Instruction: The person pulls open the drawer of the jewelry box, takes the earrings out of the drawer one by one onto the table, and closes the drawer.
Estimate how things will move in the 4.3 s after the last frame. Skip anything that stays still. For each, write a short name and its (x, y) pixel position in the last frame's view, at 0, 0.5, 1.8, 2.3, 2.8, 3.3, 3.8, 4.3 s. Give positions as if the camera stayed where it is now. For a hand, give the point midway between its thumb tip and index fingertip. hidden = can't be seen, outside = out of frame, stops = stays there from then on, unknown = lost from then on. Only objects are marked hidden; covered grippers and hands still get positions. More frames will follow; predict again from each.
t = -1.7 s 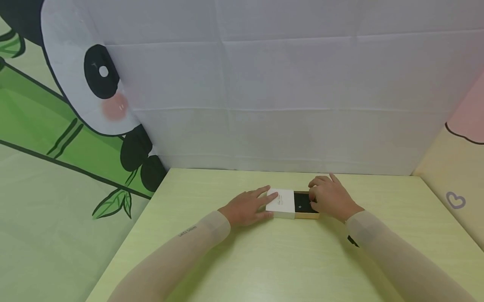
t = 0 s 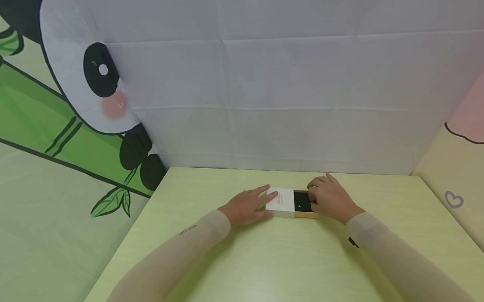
small stud earring: (311, 202) (311, 201) (308, 206) (306, 207) (304, 209) (302, 211) (300, 214) (297, 216)
right hand: (308, 203) (308, 202) (304, 205) (302, 206) (300, 208) (297, 210) (295, 213) (293, 215)

